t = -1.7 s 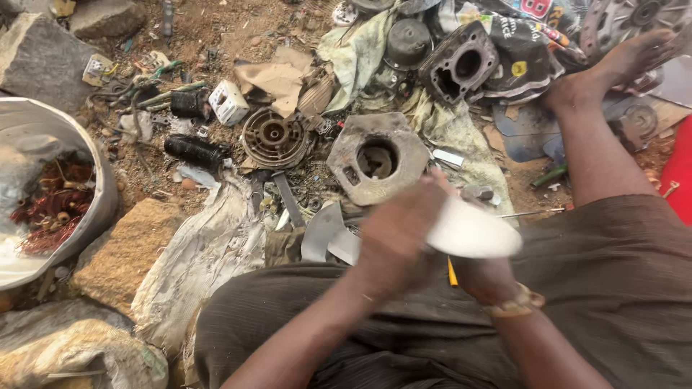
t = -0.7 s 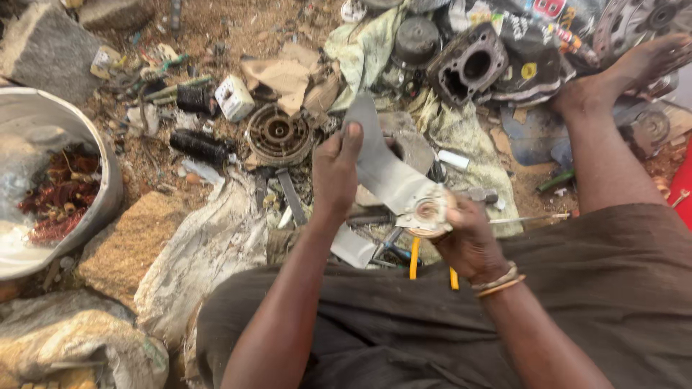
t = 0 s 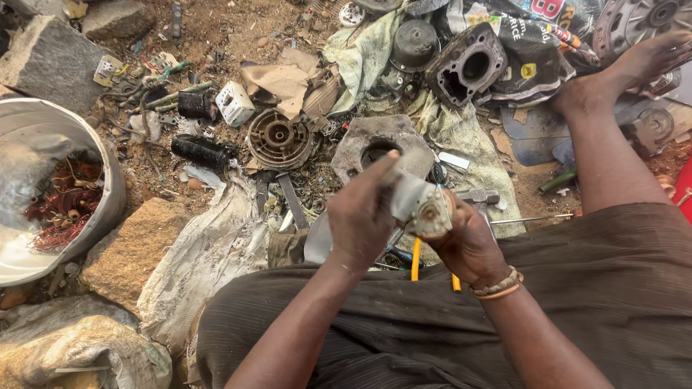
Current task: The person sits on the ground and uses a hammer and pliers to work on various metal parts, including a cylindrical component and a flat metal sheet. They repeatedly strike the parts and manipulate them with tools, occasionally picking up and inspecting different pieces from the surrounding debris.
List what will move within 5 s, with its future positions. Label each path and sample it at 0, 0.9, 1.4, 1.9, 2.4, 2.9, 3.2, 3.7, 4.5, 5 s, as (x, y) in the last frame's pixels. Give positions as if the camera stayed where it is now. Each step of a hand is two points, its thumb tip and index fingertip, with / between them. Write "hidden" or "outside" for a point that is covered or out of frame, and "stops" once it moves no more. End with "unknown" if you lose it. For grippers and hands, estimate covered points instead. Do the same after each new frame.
curved grey metal fan blade: (404, 194) (477, 206) (461, 210) (486, 218) (424, 191) (380, 175) (469, 208) (411, 194) (387, 165) (426, 174)
round metal fan hub: (430, 215) hidden hidden hidden (427, 208) (425, 216) (427, 216) (430, 216) (440, 197) (429, 200)
left hand: (404, 180)/(397, 161) (449, 205)/(453, 185) (450, 225)/(460, 202) (454, 215)/(459, 192) (424, 191)/(427, 177) (366, 154)/(367, 157) (434, 203)/(438, 198) (410, 180)/(409, 169) (359, 153)/(351, 152) (425, 200)/(420, 188)
right hand: (458, 214)/(427, 191) (446, 202)/(439, 200) (457, 204)/(436, 181) (430, 213)/(420, 197) (440, 210)/(416, 194) (451, 222)/(419, 181) (441, 203)/(422, 194) (473, 189)/(418, 188) (461, 192)/(423, 181) (444, 199)/(426, 194)

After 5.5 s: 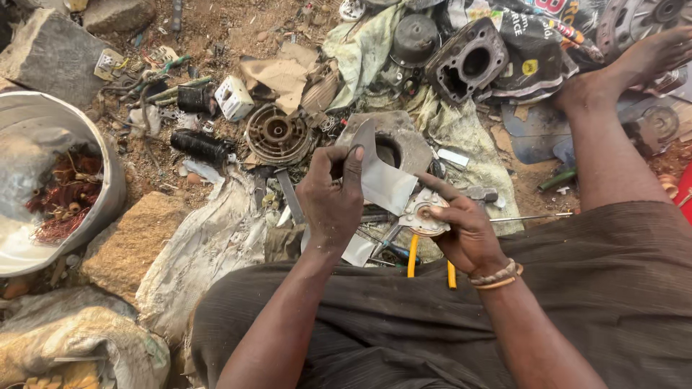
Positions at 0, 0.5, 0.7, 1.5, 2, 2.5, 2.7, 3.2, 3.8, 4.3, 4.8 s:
curved grey metal fan blade: (381, 176) (398, 173) (380, 165) (381, 148) (360, 101) (385, 155) (420, 225) (449, 203) (435, 203) (450, 190) (461, 168)
round metal fan hub: (426, 213) (418, 209) (416, 207) (431, 186) (275, 233) hidden hidden hidden hidden hidden hidden
loose grey sheet metal blades: (353, 247) (353, 247) (353, 247) (353, 247) (353, 247) (353, 247) (353, 247) (329, 224) (308, 150) (387, 221) (432, 211)
left hand: (362, 154)/(353, 158) (369, 168)/(367, 165) (353, 151)/(351, 151) (339, 124)/(337, 122) (332, 90)/(327, 94) (371, 124)/(363, 118) (399, 176)/(396, 171) (319, 206)/(326, 193) (297, 149)/(284, 143) (379, 179)/(383, 179) (429, 197)/(407, 162)
right hand: (435, 209)/(423, 173) (420, 197)/(416, 188) (416, 201)/(415, 190) (439, 199)/(441, 188) (366, 202)/(346, 195) (512, 191)/(501, 180) (437, 218)/(435, 201) (460, 203)/(462, 192) (447, 202)/(444, 191) (455, 190)/(463, 170) (455, 193)/(451, 185)

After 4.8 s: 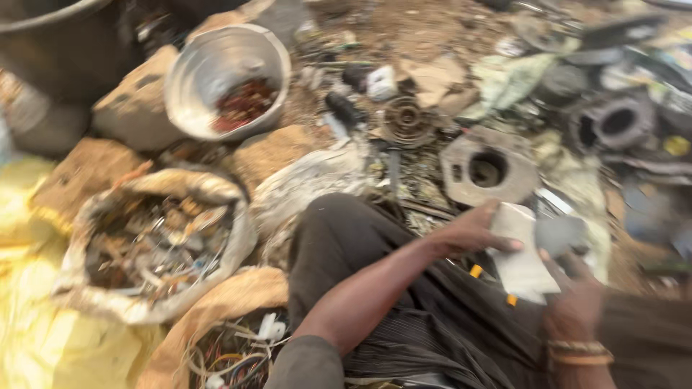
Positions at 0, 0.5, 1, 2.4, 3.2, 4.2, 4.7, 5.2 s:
curved grey metal fan blade: (560, 236) (570, 191) hidden hidden hidden hidden hidden hidden
loose grey sheet metal blades: (521, 251) (506, 216) hidden hidden hidden hidden hidden hidden
yellow-handled pliers: (487, 276) (487, 276) (487, 276) (487, 276) (487, 276) (487, 276) (487, 276) (518, 271)
small metal fuel valve: hidden hidden hidden hidden (560, 182) (542, 190) (529, 200) (493, 161)
left hand: (518, 245)/(507, 209) (525, 219)/(502, 179) (32, 15)/outside (401, 191)/(392, 184) (453, 241)/(446, 225) (520, 209)/(521, 185) (532, 207)/(536, 169) (501, 168)/(494, 146)
right hand: (543, 256)/(542, 247) (597, 261)/(570, 251) (551, 242)/(553, 244) (513, 340)/(513, 312) (546, 188)/(559, 170) (547, 206)/(551, 199) (550, 219)/(550, 208) (509, 281)/(533, 278)

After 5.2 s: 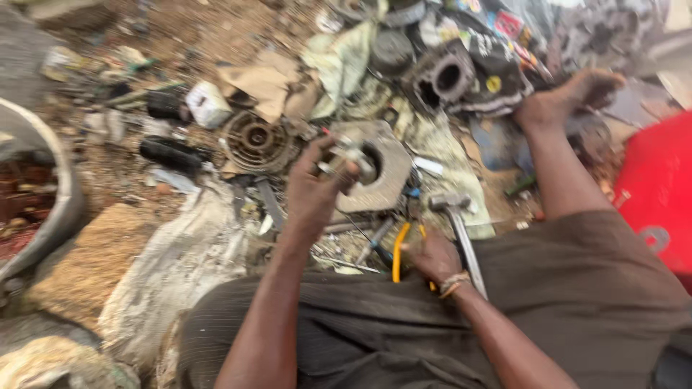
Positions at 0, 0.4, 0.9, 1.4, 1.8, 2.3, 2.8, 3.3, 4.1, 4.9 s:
yellow-handled pliers: (410, 232) (477, 199) (471, 185) (437, 197) (422, 209) (421, 215) (428, 220) (432, 223) (440, 235) (449, 251)
small metal fuel valve: (346, 160) (364, 157) (387, 181) (384, 175) (392, 183) (387, 188) (395, 195) (403, 192) (410, 215) (421, 245)
left hand: (356, 167)/(340, 142) (377, 177)/(362, 155) (383, 183)/(389, 176) (379, 175)/(384, 176) (394, 186)/(389, 177) (401, 187)/(385, 178) (420, 217)/(388, 201) (429, 215)/(392, 196) (430, 247)/(421, 221) (439, 272)/(436, 254)
right hand: (406, 244)/(423, 230) (467, 234)/(480, 186) (433, 237)/(435, 167) (422, 235)/(421, 193) (407, 239)/(422, 188) (401, 241)/(419, 191) (408, 248)/(422, 184) (412, 248)/(427, 191) (439, 259)/(435, 201) (449, 265)/(451, 214)

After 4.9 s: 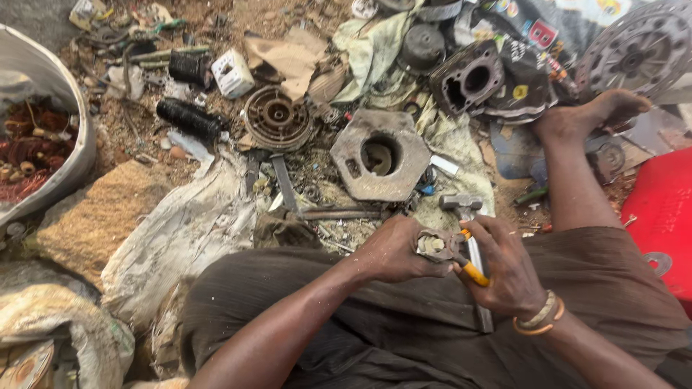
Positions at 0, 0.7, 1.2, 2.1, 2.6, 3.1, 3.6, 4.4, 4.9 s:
yellow-handled pliers: (458, 255) (464, 247) (455, 283) (472, 216) stops
small metal fuel valve: (431, 245) (431, 257) (429, 340) (404, 229) (404, 226) (404, 229) (398, 224) (419, 207) (437, 206)
left hand: (447, 275)/(444, 256) (443, 296)/(430, 277) (418, 374)/(413, 349) (386, 239)/(385, 233) (380, 232)/(381, 228) (380, 232)/(383, 227) (377, 229)/(377, 228) (411, 223)/(426, 167) (424, 213)/(427, 197)
right hand: (455, 269)/(466, 219) (466, 263)/(463, 213) (450, 272)/(444, 250) (412, 235)/(412, 223) (412, 234)/(408, 224) (408, 235)/(407, 221) (407, 235)/(406, 218) (419, 226)/(429, 193) (459, 217)/(443, 199)

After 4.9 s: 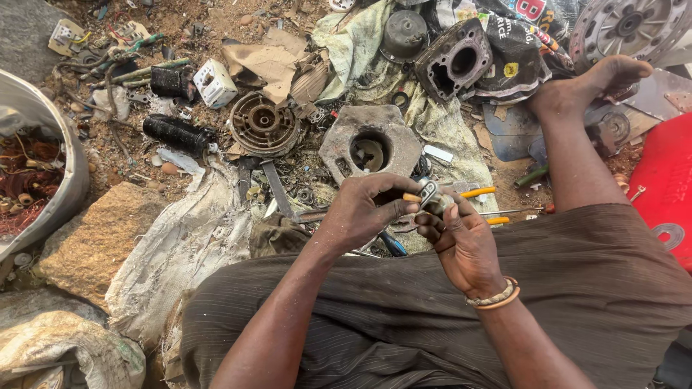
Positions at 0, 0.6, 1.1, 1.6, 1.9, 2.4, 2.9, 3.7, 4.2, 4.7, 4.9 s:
left hand: (417, 208)/(418, 191) (389, 194)/(382, 180) (414, 204)/(415, 193) (419, 207)/(417, 188) (419, 202)/(415, 161) (417, 189)/(412, 175) (407, 169)/(404, 148) (289, 176)/(300, 151) (328, 165)/(327, 162) (375, 209)/(375, 205) (375, 202)/(376, 194)
right hand: (455, 207)/(438, 189) (428, 224)/(428, 201) (456, 207)/(425, 201) (461, 200)/(436, 194) (459, 206)/(451, 191) (458, 199)/(439, 188) (399, 192)/(395, 185) (409, 210)/(404, 207) (495, 221)/(494, 211) (473, 239)/(474, 222) (484, 243)/(482, 227)

